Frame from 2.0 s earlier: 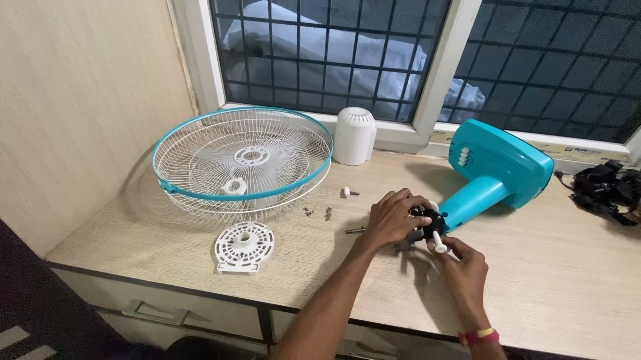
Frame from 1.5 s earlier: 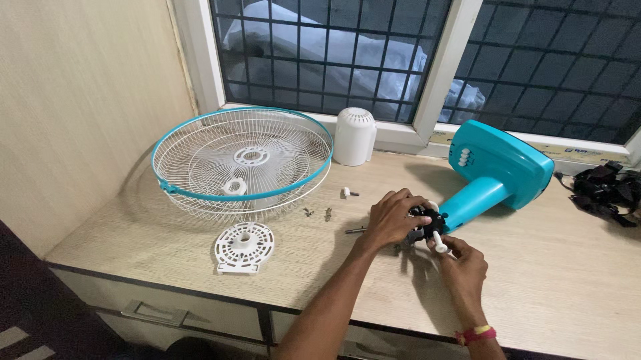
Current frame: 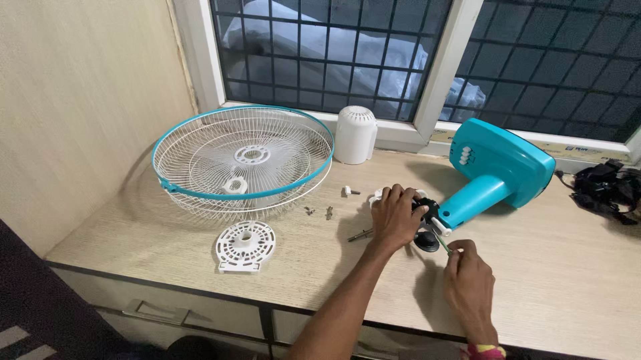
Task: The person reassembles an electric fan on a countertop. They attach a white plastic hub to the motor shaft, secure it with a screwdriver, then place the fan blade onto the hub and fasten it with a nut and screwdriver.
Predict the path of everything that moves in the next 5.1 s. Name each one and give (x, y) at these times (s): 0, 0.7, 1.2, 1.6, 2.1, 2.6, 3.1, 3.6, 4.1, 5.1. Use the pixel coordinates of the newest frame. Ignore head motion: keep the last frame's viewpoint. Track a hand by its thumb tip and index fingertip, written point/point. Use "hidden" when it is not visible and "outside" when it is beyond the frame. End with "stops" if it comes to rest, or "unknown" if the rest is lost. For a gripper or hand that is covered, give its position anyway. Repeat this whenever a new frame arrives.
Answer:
green-handled screwdriver: (448, 250) (449, 251) (447, 252) (444, 253) (441, 251) (447, 254) (439, 254) (440, 247) (439, 259) (463, 233)
right hand: (452, 251)/(452, 250) (443, 246)/(449, 247) (438, 242)/(449, 241) (438, 243)/(442, 248) (446, 242)/(437, 249) (437, 249)/(443, 248) (439, 240)/(430, 247) (430, 248)/(441, 244) (435, 240)/(427, 244) (447, 232)/(452, 215)

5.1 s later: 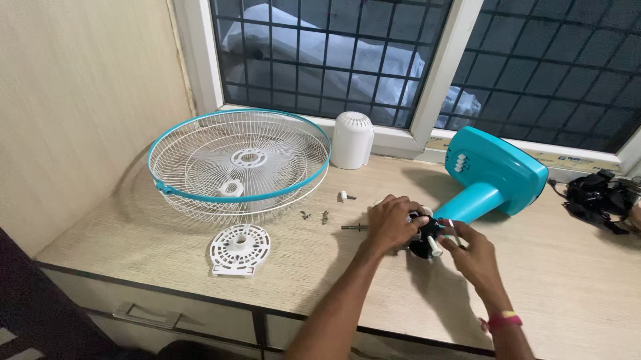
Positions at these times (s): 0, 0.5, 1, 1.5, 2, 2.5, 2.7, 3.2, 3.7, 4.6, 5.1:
metal fan motor with shaft: (413, 231) (402, 230) (402, 231) (403, 233) (395, 228) (397, 228) (397, 228) (398, 228) (400, 227) (405, 224) (410, 223)
round white perforated plastic hub: (240, 249) (240, 249) (240, 249) (240, 249) (240, 249) (240, 249) (240, 249) (240, 249) (240, 249) (274, 253) (377, 252)
green-handled screwdriver: (458, 240) (441, 248) (444, 241) (444, 241) (448, 243) (450, 248) (448, 256) (441, 283) stops
left hand: (427, 223)/(421, 214) (416, 222)/(411, 215) (421, 221)/(410, 217) (420, 236)/(416, 218) (335, 214)/(339, 203) (314, 219)/(313, 215) (319, 220)/(319, 218) (323, 225)/(322, 218) (320, 224)/(322, 222) (300, 267)/(253, 229) (382, 297)/(363, 218)
right hand: (442, 239)/(447, 222) (423, 255)/(433, 239) (425, 234)/(429, 224) (428, 235)/(430, 231) (435, 233)/(435, 232) (443, 244)/(447, 244) (441, 244)/(447, 237) (425, 239)/(428, 221) (417, 241)/(433, 221) (440, 232)/(437, 222) (443, 232)/(436, 221)

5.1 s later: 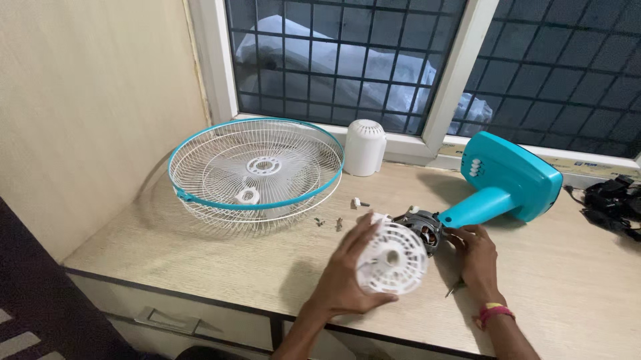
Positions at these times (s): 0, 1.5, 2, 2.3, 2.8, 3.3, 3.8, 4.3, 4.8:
metal fan motor with shaft: (423, 230) (429, 229) (428, 228) (425, 226) (425, 225) (425, 221) (413, 242) (408, 251) (411, 251)
round white perforated plastic hub: (391, 259) (421, 255) (418, 242) (416, 242) (419, 243) (426, 224) (395, 232) (386, 248) (389, 252)
left hand: (395, 304)/(376, 225) (413, 269)/(428, 228) (411, 260)/(412, 203) (398, 251)/(407, 212) (395, 246)/(406, 212) (420, 246)/(407, 214) (409, 234)/(415, 238) (400, 244)/(413, 245) (398, 252)/(413, 251)
right hand: (457, 240)/(449, 228) (456, 249)/(446, 230) (456, 248)/(446, 226) (465, 242)/(460, 229) (430, 256)/(442, 225) (435, 230)/(458, 197) (385, 222)/(392, 189) (385, 238)/(381, 216) (392, 241)/(375, 222)

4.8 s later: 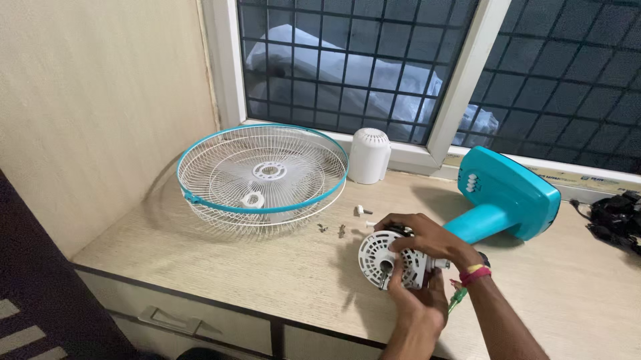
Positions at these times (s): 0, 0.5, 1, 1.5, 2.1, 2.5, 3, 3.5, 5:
metal fan motor with shaft: (413, 260) (414, 262) (416, 259) (418, 260) (406, 245) (403, 246) (404, 246) (407, 246) (392, 242)
round white perforated plastic hub: (391, 260) (395, 260) (402, 264) (406, 265) (407, 269) (403, 269) (408, 268) (414, 266) (389, 231)
small metal screw: (324, 229) (324, 229) hidden hidden (383, 240) (389, 240) (447, 240) (443, 245) (429, 240)
left hand: (400, 260)/(415, 260) (399, 271)/(406, 269) (322, 235)/(323, 234) (337, 227)/(331, 229) (384, 241)/(382, 241) (390, 244)/(389, 243) (398, 277)/(385, 240) (405, 278)/(393, 222) (376, 230)/(367, 216)
right hand: (393, 249)/(378, 230) (406, 254)/(384, 228) (416, 260)/(392, 234) (427, 269)/(400, 235) (410, 252)/(412, 231) (395, 252)/(392, 239) (454, 242)/(450, 244) (447, 248)/(442, 245) (436, 243)/(432, 242)

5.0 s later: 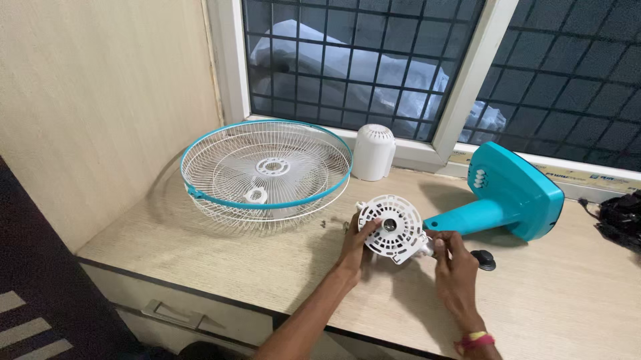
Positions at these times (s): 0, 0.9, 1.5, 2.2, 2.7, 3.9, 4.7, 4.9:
metal fan motor with shaft: (395, 238) (395, 245) (397, 251) (399, 247) (395, 244) stops
round white perforated plastic hub: (392, 227) (397, 234) (396, 241) (398, 236) (393, 231) (391, 230) stops
small metal screw: (432, 236) hidden hidden hidden (431, 221) (398, 211) (400, 211) (394, 211)
left hand: (379, 225)/(370, 211) (386, 235)/(386, 220) (385, 232)/(389, 225) (380, 222)/(364, 206) (373, 223)/(372, 203) (379, 218)/(371, 204) (382, 220)/(380, 204) (379, 218)/(376, 203)
right hand: (439, 239)/(435, 238) (427, 213)/(426, 217) (437, 220)/(428, 225) (433, 225)/(423, 229) (438, 227)/(437, 221) (402, 214)/(402, 207) stops

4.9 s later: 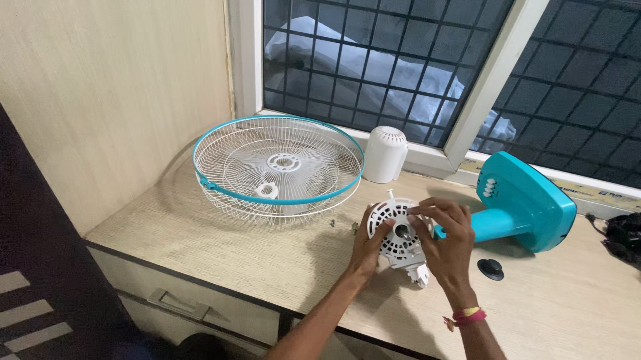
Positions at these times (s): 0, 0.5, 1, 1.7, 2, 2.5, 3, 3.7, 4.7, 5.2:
green-handled screwdriver: (467, 300) (467, 300) (467, 300) (467, 300) (467, 300) (467, 300) (463, 296) (453, 200) (393, 194) (394, 195)
left hand: (391, 220)/(387, 205) (390, 220)/(387, 206) (391, 220)/(390, 207) (390, 221)/(387, 216) (391, 222)/(385, 220) stops
right hand: (411, 219)/(414, 212) (402, 219)/(404, 208) (404, 216)/(405, 210) (393, 220)/(403, 213) (396, 218)/(403, 208) (404, 211)/(413, 204) (450, 307)/(467, 287) (448, 211)/(461, 174) (397, 200)/(390, 181) (394, 201)/(381, 187)

